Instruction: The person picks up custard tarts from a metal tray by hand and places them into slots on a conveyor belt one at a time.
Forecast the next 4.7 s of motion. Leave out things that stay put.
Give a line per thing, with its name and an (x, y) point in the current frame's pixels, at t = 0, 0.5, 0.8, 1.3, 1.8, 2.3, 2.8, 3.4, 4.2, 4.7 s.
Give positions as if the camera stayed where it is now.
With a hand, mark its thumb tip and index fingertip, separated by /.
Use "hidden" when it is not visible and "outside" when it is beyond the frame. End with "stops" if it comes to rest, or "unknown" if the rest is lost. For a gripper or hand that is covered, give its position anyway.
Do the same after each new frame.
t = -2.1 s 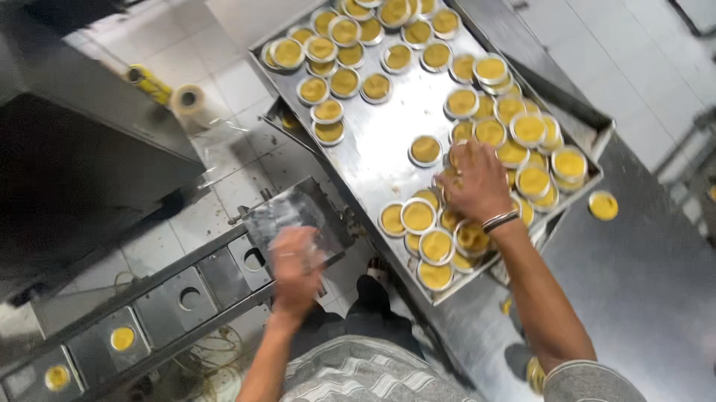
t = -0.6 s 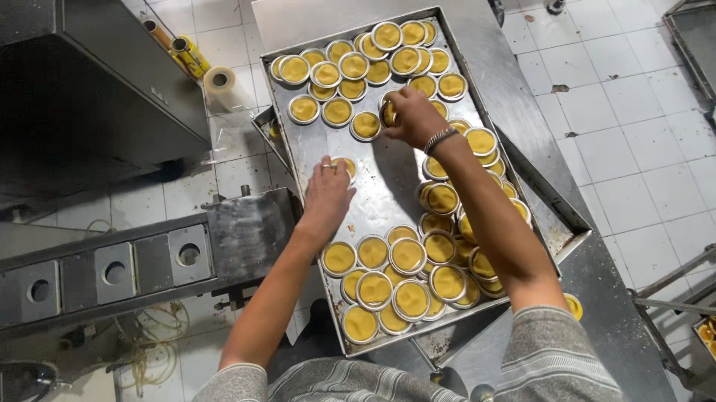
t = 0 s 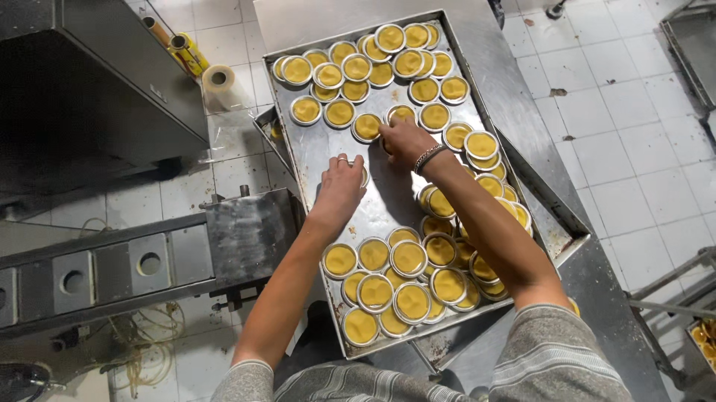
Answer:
stack of custard tart tins: (354, 175) (340, 203) (335, 202) (323, 195) (373, 138) (358, 164) (335, 110) (369, 172) (358, 133) (303, 95)
stack of custard tart tins: (390, 140) (391, 147) (386, 147) (393, 169) (405, 135) (411, 152) (424, 126) (415, 60) (383, 104) (381, 121)
left hand: (364, 191)/(359, 162) (348, 232)/(355, 205) (341, 224)/(349, 198) (312, 171)/(342, 171) (382, 162)/(385, 117) (369, 187)/(360, 148) (350, 131)/(339, 100) (376, 186)/(383, 163) (372, 158)/(366, 121) (318, 113)/(304, 78)
right hand: (392, 159)/(382, 134) (392, 159)/(383, 125) (385, 166)/(377, 142) (390, 190)/(383, 159) (411, 150)/(392, 116) (408, 172)/(393, 139) (416, 148)/(413, 117) (414, 83)/(409, 40) (376, 125)/(370, 96) (378, 147)/(368, 106)

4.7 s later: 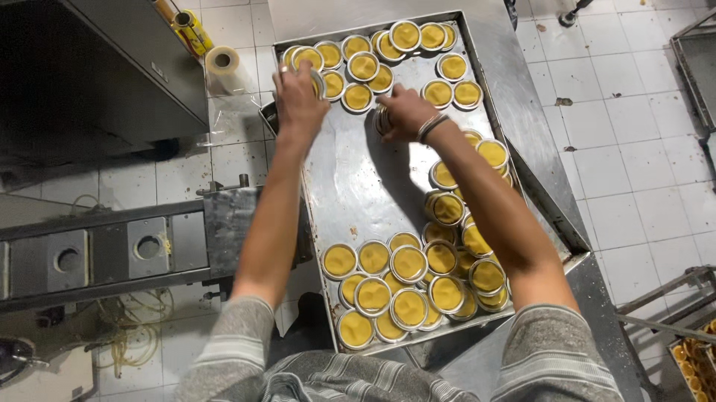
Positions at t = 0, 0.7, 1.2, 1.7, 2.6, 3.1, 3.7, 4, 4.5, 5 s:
stack of custard tart tins: (309, 85) (325, 75) (329, 87) (289, 106) outside (4, 269) outside outside outside outside
stack of custard tart tins: (387, 118) (382, 116) (372, 156) (347, 180) (125, 249) (101, 257) (119, 252) (125, 255) (165, 245) (140, 250)
empty foil tart tin: hidden hidden hidden (291, 139) hidden hidden hidden hidden hidden (301, 177)
left hand: (323, 105)/(312, 68) (321, 94)/(336, 60) (330, 111)/(348, 81) (288, 133)/(304, 97) outside (25, 277)/outside outside outside outside outside
right hand: (383, 145)/(375, 101) (377, 142)/(383, 106) (358, 174)/(366, 144) (354, 170)/(352, 146) (118, 267)/(126, 237) (107, 270)/(95, 246) (103, 264)/(121, 236) (124, 269)/(117, 243) (158, 253)/(165, 234) (132, 254)/(138, 236)

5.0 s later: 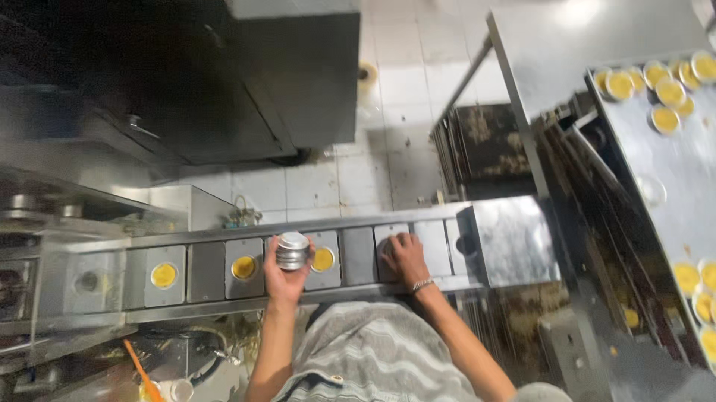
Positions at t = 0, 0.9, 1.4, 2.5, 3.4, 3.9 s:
stack of custard tart tins: (292, 251) (318, 252) (379, 253) (311, 255) (357, 259) (378, 251)
stack of custard tart tins: (390, 251) (419, 264) (453, 286) (388, 256) (449, 269) (461, 273)
left hand: (276, 238)/(293, 236) (309, 235)/(319, 234) (382, 271)/(390, 243) (325, 263)/(311, 242) (364, 274)/(369, 246) (377, 270)/(389, 245)
right hand: (382, 255)/(389, 238) (425, 243)/(408, 249) (460, 272)/(453, 265) (386, 263)/(384, 245) (470, 253)/(448, 252) (458, 258)/(464, 259)

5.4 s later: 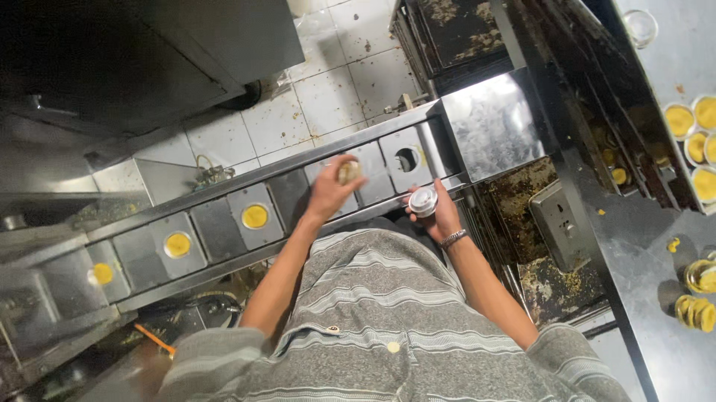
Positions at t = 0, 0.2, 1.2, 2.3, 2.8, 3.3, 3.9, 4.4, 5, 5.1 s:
stack of custard tart tins: (348, 172) (384, 168) (339, 174) (329, 191) (299, 197) (302, 187) (328, 191) (329, 193) (338, 191) (338, 191)
stack of custard tart tins: (423, 202) (434, 207) (421, 196) (406, 173) (383, 171) (363, 176) (388, 167) (368, 179) (393, 161) (389, 163)
left hand: (369, 185)/(358, 161) (394, 191)/(392, 158) (361, 180)/(342, 160) (344, 205)/(331, 181) (323, 198)/(292, 190) (332, 187)/(309, 182) (356, 201)/(327, 178) (356, 205)/(330, 179) (364, 199)/(343, 184) (364, 198)/(345, 184)
right hand: (438, 179)/(409, 190) (449, 186)/(421, 194) (414, 178)/(417, 177) (393, 185)/(403, 156) (373, 188)/(380, 152) (355, 188)/(355, 166) (388, 170)/(390, 155) (358, 190)/(361, 173) (398, 162)/(397, 148) (387, 172)/(394, 149)

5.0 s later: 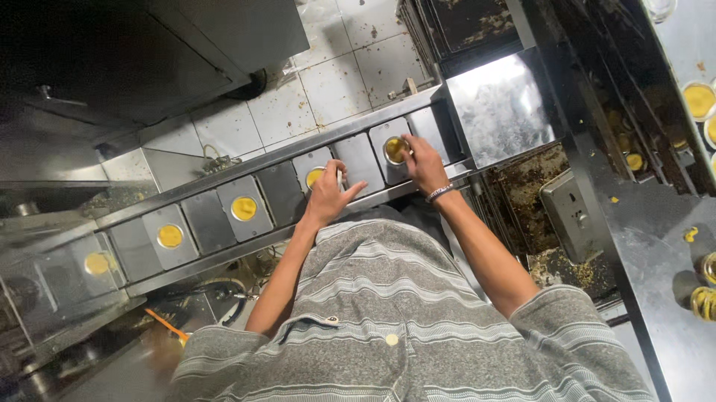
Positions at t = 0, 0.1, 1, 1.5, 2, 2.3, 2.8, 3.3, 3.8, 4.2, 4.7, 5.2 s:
stack of custard tart tins: (339, 179) (339, 178) (403, 144) hidden hidden hidden hidden hidden hidden hidden hidden hidden
empty foil tart tin: (660, 7) (660, 7) (660, 7) (660, 7) (660, 7) (660, 7) (642, 4) hidden hidden hidden hidden hidden
left hand: (365, 187)/(345, 172) (365, 186)/(346, 172) (418, 155)/(411, 133) (390, 158)/(384, 131) (377, 156)/(346, 146) (517, 76)/(523, 51) (646, 29)/outside (686, 18)/outside outside outside outside outside
right hand: (401, 150)/(400, 135) (390, 160)/(397, 137) (469, 207)/(480, 197) (508, 188)/(513, 177) outside outside outside outside outside outside outside outside

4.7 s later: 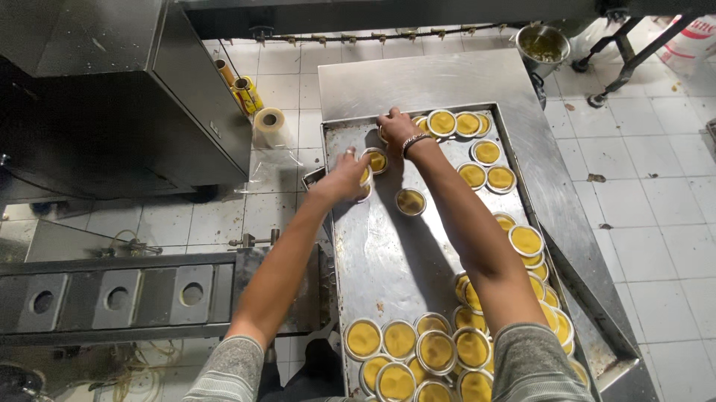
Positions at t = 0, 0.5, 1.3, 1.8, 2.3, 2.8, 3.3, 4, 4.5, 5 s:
stack of custard tart tins: (360, 179) (367, 193) (363, 170) (388, 177) (388, 202) (354, 244) (369, 315) (367, 327) (367, 328) (398, 331)
stack of custard tart tins: (388, 132) (389, 139) (400, 156) (408, 213) (445, 119) (418, 131) (406, 149) (403, 151) (385, 138) (454, 122)
left hand: (366, 196)/(367, 159) (369, 207)/(373, 187) (365, 189)/(371, 154) (394, 193)/(398, 165) (403, 227)/(398, 193) (356, 224)/(379, 229) (376, 353)/(382, 320) (371, 354)/(386, 321) (378, 327)/(395, 315) (396, 359)/(428, 332)
right hand: (391, 147)/(381, 127) (391, 154)/(379, 136) (393, 177)/(386, 154) (406, 232)/(402, 203) (442, 144)/(445, 108) (422, 153)/(415, 118) (401, 171)/(402, 135) (394, 173)/(400, 144) (381, 166)/(379, 130) (446, 148)/(451, 115)

